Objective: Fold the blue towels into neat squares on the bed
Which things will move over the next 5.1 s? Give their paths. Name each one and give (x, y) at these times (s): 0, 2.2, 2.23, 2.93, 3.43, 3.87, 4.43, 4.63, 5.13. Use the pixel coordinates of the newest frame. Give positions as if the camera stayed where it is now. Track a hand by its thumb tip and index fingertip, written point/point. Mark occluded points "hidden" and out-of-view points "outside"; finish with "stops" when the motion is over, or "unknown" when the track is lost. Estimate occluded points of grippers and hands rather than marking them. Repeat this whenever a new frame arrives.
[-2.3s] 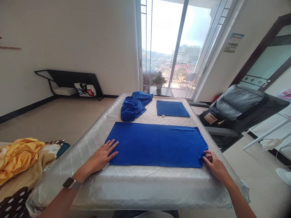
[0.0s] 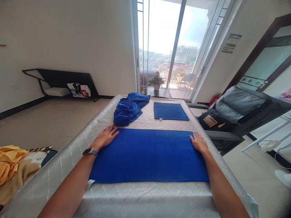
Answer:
right hand: (190, 136)/(193, 132) (192, 137)/(195, 132) (191, 136)/(193, 132) (175, 138)/(176, 131) (173, 136)/(173, 131) (155, 138)/(156, 132) (193, 137)/(194, 132) (173, 136)/(173, 130) (172, 137)/(174, 131)

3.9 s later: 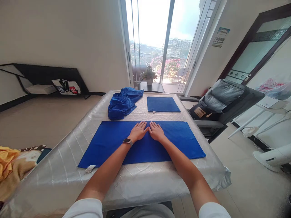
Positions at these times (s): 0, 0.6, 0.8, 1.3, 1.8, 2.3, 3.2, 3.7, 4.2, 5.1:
left hand: (148, 129)/(147, 123) (108, 126)/(103, 123) (129, 126)/(127, 122) (136, 127)/(134, 122) (110, 125)/(105, 122) (150, 128)/(148, 123) (142, 134)/(141, 127) (89, 150)/(90, 142) (146, 150)/(148, 139) (103, 148)/(100, 139)
right hand: (149, 129)/(150, 123) (183, 126)/(185, 122) (165, 126)/(165, 121) (164, 127)/(166, 122) (177, 126)/(179, 121) (150, 128)/(150, 123) (149, 134)/(151, 127) (186, 138)/(189, 133) (147, 150)/(148, 140) (182, 138)/(183, 132)

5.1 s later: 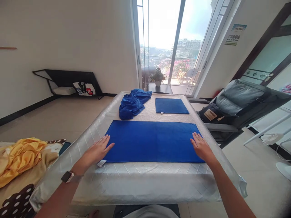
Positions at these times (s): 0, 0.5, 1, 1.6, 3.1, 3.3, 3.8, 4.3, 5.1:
left hand: (113, 145)/(111, 137) (153, 129)/(151, 123) (121, 125)/(117, 120) (121, 119)/(115, 118) (112, 120)/(111, 121) (112, 120)/(111, 121) (112, 118)/(110, 119) (147, 123)/(148, 121) (120, 124)/(119, 120)
right hand: (191, 141)/(191, 134) (155, 129)/(157, 123) (191, 128)/(193, 124) (188, 125)/(187, 120) (194, 124)/(195, 125) (194, 124)/(195, 125) (194, 123)/(195, 125) (161, 124)/(160, 121) (187, 126)/(189, 122)

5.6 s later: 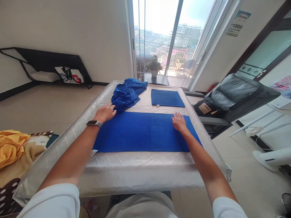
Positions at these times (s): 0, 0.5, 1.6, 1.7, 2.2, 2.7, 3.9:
left hand: (119, 110)/(117, 107) (141, 117)/(141, 113) (145, 117)/(144, 113) (149, 119)/(148, 115) (105, 135)/(105, 127) (135, 133)/(133, 124) (110, 144)/(114, 135)
right hand: (172, 117)/(173, 113) (148, 119)/(150, 114) (160, 120)/(160, 114) (153, 121)/(154, 115) (180, 126)/(182, 120) (150, 137)/(152, 128) (189, 118)/(189, 117)

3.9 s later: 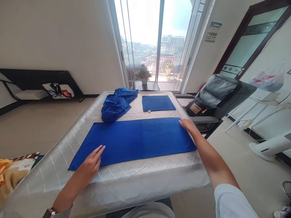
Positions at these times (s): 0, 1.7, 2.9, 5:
blue towel with white tag: (139, 140) (143, 139) (118, 143) (148, 131)
left hand: (100, 158)/(105, 148) (200, 150)/(204, 149) (76, 171)/(76, 174) (95, 126)/(87, 121)
right hand: (180, 121)/(180, 119) (181, 116)/(182, 115) (101, 123)/(99, 123) (199, 101)/(195, 96)

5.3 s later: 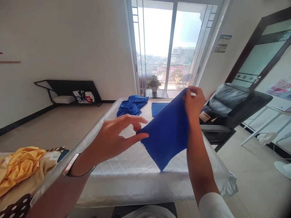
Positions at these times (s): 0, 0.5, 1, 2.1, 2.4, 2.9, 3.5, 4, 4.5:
blue towel with white tag: (167, 132) (148, 142) (148, 144) (145, 154) (151, 130) (151, 135) (149, 138) stops
left hand: (147, 136)/(145, 126) (126, 151)/(125, 153) (121, 156)/(122, 155) (111, 127)/(111, 122) (122, 106)/(121, 104) (129, 146)/(128, 148) (126, 151)/(126, 152) stops
right hand: (188, 88)/(186, 87) (157, 142)/(155, 143) (171, 166)/(167, 166) (192, 137)/(189, 134) (183, 111)/(184, 111) (177, 147)/(175, 147) (175, 156)/(173, 155) (174, 156)/(173, 156) (170, 146)/(169, 147)

